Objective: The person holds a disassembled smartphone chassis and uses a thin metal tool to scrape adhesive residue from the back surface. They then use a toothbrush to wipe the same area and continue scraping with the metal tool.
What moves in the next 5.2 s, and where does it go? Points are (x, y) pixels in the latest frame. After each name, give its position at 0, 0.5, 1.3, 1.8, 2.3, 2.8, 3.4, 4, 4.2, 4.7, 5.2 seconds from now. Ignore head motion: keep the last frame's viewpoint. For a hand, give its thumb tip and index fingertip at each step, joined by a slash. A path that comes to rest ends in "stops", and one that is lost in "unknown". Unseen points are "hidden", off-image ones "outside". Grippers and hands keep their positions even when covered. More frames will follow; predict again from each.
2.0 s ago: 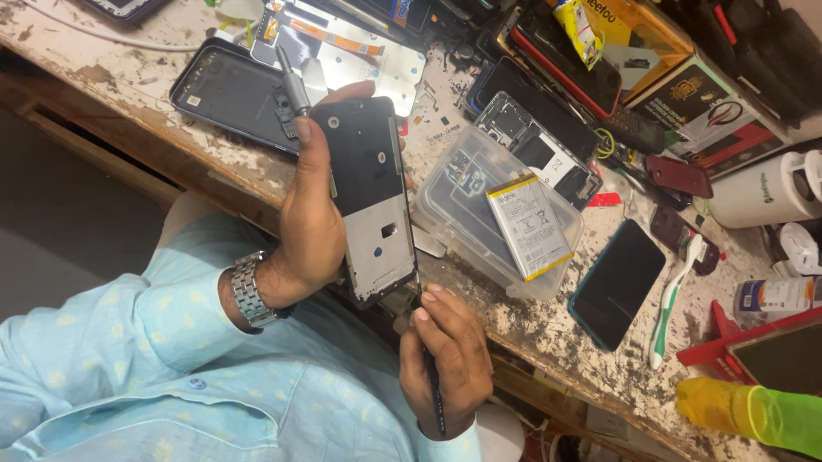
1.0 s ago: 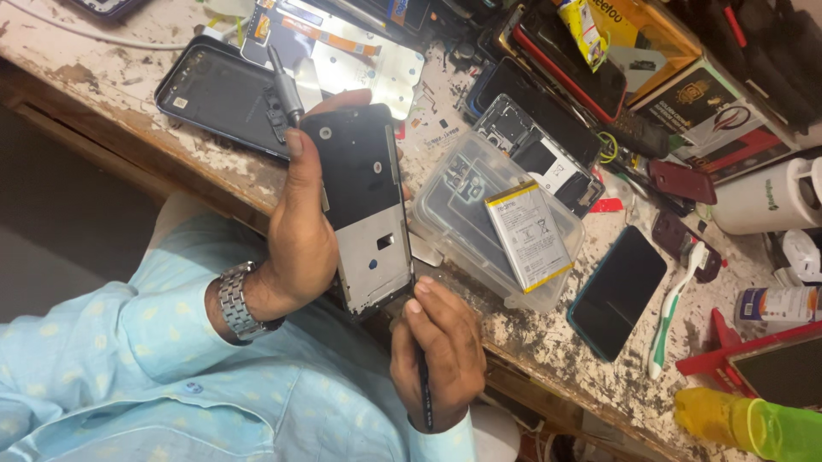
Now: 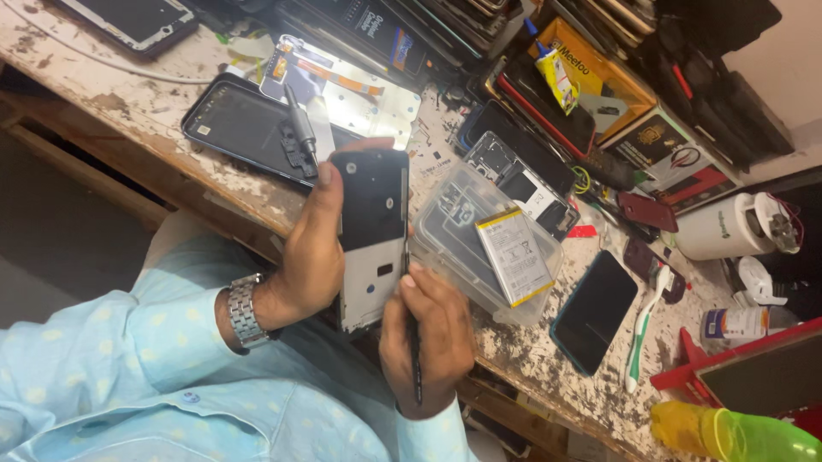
black and silver smartphone chassis: (372, 241) (370, 253) (364, 261) (369, 261) (370, 260) (370, 260) (358, 265) (351, 260) (354, 255) (389, 229) (426, 121)
thin black metal tweezers: (414, 341) (419, 316) (442, 274) (443, 272) (425, 285) (498, 290) (622, 345) (597, 348) hidden hidden hidden
white and green toothbrush: (643, 326) (643, 326) (643, 326) (643, 326) (643, 326) (643, 326) (643, 326) (643, 326) (643, 326) (671, 288) (547, 288)
left hand: (321, 165)/(387, 148) (324, 172)/(398, 163) (340, 164)/(418, 174) (340, 169)/(414, 175) (341, 173)/(411, 174) (342, 171)/(417, 175) (339, 177)/(400, 203) (328, 154)/(412, 183) (323, 153)/(407, 169) (350, 129)/(434, 156) (344, 6)/(467, 34)
right hand: (403, 287)/(409, 283) (407, 253)/(414, 253) (430, 235)/(438, 231) (433, 237)/(441, 234) (421, 233)/(429, 230) (464, 243)/(476, 235) (594, 282)/(602, 280) (590, 327)/(582, 326) (576, 286)/(589, 299) (645, 307)/(670, 294) (534, 306)/(562, 264)

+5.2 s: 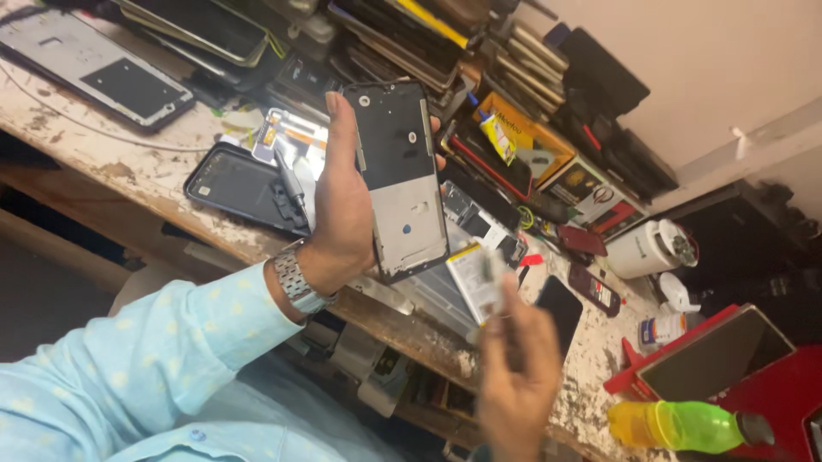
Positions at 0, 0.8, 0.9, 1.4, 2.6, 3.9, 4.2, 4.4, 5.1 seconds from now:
black and silver smartphone chassis: (398, 181) (413, 169) (408, 170) (421, 240) (403, 276) (400, 282) (399, 283) (398, 283) (397, 303)
white and green toothbrush: (503, 308) (432, 309) (472, 291) (476, 281) (532, 278) (468, 262) (473, 266) (511, 268) (516, 278)
left hand: (334, 102)/(425, 118) (337, 91)/(433, 106) (335, 90)/(431, 107) (370, 153)/(440, 167) (396, 188)/(453, 231) (385, 198)/(437, 218) (386, 201)/(437, 227) (389, 201)/(439, 235) (391, 205)/(455, 238)
right hand: (495, 324)/(512, 286) (446, 309)/(446, 267) (458, 309)/(459, 269) (463, 301)/(467, 263) (512, 289)/(527, 252) (470, 282)/(473, 233) (478, 274)/(483, 221) (495, 273)/(501, 222) (502, 285)/(518, 243)

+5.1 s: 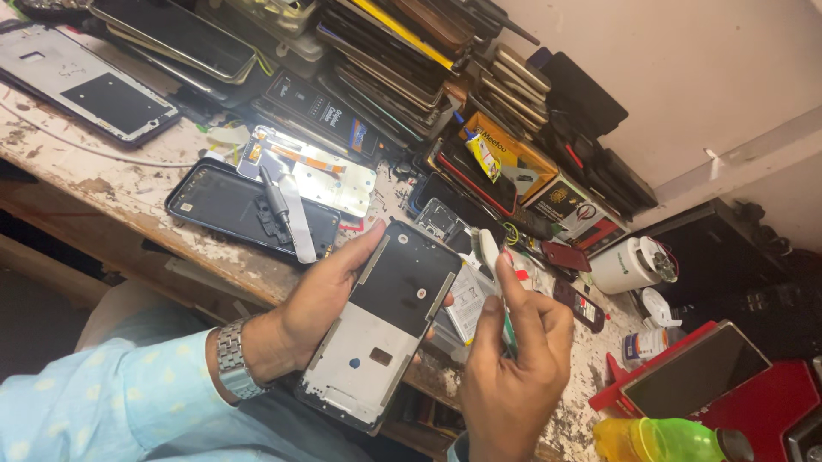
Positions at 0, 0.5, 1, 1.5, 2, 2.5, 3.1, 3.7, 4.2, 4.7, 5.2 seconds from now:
black and silver smartphone chassis: (383, 323) (383, 331) (389, 319) (385, 319) (391, 317) (384, 319) (388, 299) (388, 315) (394, 318) (384, 336) (382, 339)
white and green toothbrush: (501, 298) (441, 288) (469, 288) (424, 270) (455, 292) (424, 291) (422, 277) (419, 285) (481, 266) (445, 299) (440, 309)
left hand: (377, 224)/(441, 257) (379, 246)/(430, 263) (373, 245)/(421, 258) (372, 245)/(419, 249) (373, 238)/(424, 256) (370, 239)/(420, 253) (365, 215)/(433, 211) (381, 224)/(449, 220) (378, 235)/(443, 242) (391, 263)/(429, 284) (397, 253)/(448, 273)
right hand: (488, 305)/(503, 263) (446, 313)/(455, 260) (446, 306)/(465, 245) (433, 306)/(448, 244) (444, 319)/(459, 263) (418, 317)/(429, 252) (413, 310)/(427, 254) (396, 318)/(421, 259) (454, 278)/(486, 234) (429, 265)/(437, 251) (428, 281)/(438, 269)

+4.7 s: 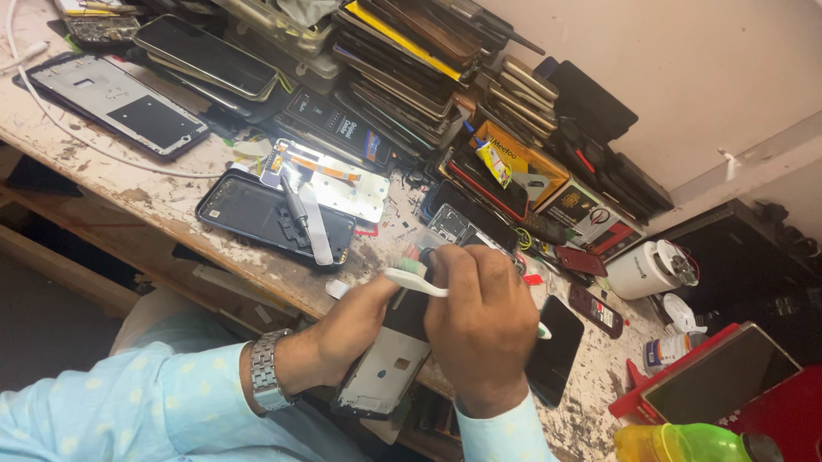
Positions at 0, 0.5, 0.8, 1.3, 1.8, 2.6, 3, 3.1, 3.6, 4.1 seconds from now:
black and silver smartphone chassis: (398, 336) (397, 339) (398, 338) (410, 315) (409, 335) (419, 320) (412, 324) (411, 323) (404, 326) (383, 341)
white and green toothbrush: (456, 296) (451, 305) (441, 329) (447, 381) (618, 375) (412, 313) (438, 312) (423, 304) (409, 313) (493, 308)
left hand: (404, 266)/(442, 286) (410, 255)/(460, 274) (416, 248)/(473, 260) (408, 230)/(468, 243) (414, 243)/(476, 264) (409, 253)/(471, 258) (407, 246)/(471, 253) (408, 245)/(471, 252) (395, 246)/(457, 251) (388, 252)/(448, 277)
right hand: (440, 264)/(447, 249) (439, 280)/(448, 267) (428, 299)/(439, 290) (452, 357)/(465, 348) (578, 379)/(616, 362) (401, 305)/(426, 257) (406, 302)/(425, 263) (406, 303)/(424, 261) (400, 314)/(407, 267) (491, 313)/(492, 276)

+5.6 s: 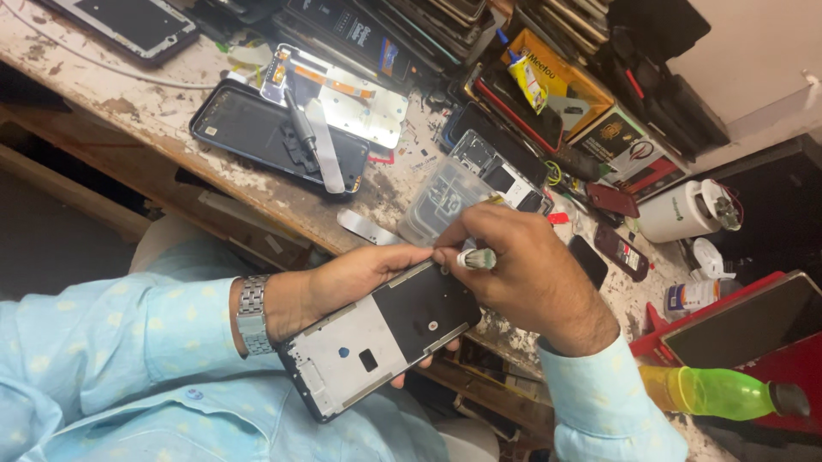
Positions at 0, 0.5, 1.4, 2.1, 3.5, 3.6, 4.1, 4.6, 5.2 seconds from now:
black and silver smartphone chassis: (381, 334) (381, 332) (364, 275) (364, 321) (362, 331) (367, 335) stops
thin black metal tweezers: (556, 239) (556, 239) (556, 239) (609, 251) (549, 334) (534, 334) (499, 295) (497, 292) (503, 288)
white and green toothbrush: (477, 259) (475, 264) (611, 285) hidden (607, 297) stops
left hand: (428, 251)/(465, 309) (430, 251)/(467, 311) (378, 182)/(444, 206) (401, 236)/(456, 263) (399, 246)/(450, 293) (402, 251)/(453, 289) (405, 258)/(434, 321) stops
right hand: (439, 262)/(448, 247) (443, 264)/(449, 250) (604, 274)/(633, 253) (626, 256)/(642, 234) (518, 326)/(535, 321) (496, 319)/(514, 314) (456, 283)/(466, 279) stops

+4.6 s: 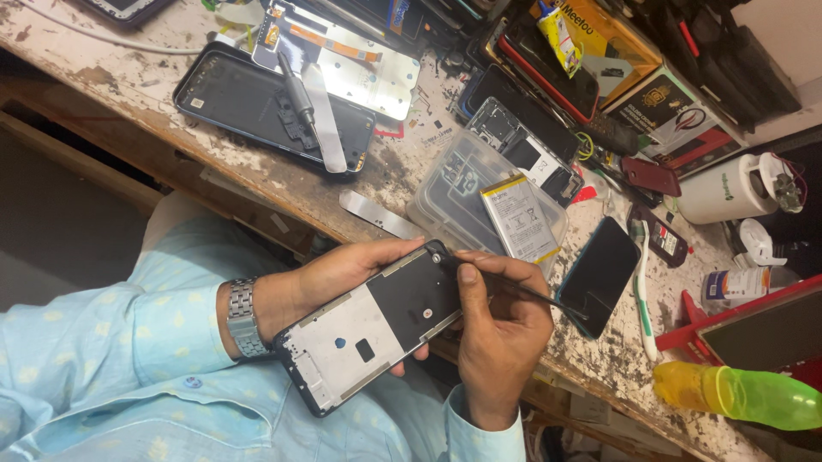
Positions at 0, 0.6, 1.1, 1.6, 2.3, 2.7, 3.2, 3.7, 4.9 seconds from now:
thin black metal tweezers: (516, 287) (522, 282) (526, 286) (524, 283) (522, 280) (520, 284) (505, 287) (496, 292) (493, 297)
left hand: (418, 239)/(446, 305) (420, 240)/(449, 309) (420, 241)/(451, 307) (421, 242)/(451, 312) (420, 241)/(448, 309) (421, 241)/(445, 309) (418, 239)/(445, 303) (418, 239)/(444, 304) (419, 239)/(465, 267)
right hand: (467, 270)/(479, 264) (472, 270)/(485, 261) (479, 269)/(492, 262) (478, 268)/(491, 261) (473, 268)/(485, 260) (470, 267)/(483, 261) (461, 272)/(475, 265) (452, 277)/(465, 267) (402, 314)/(413, 304)

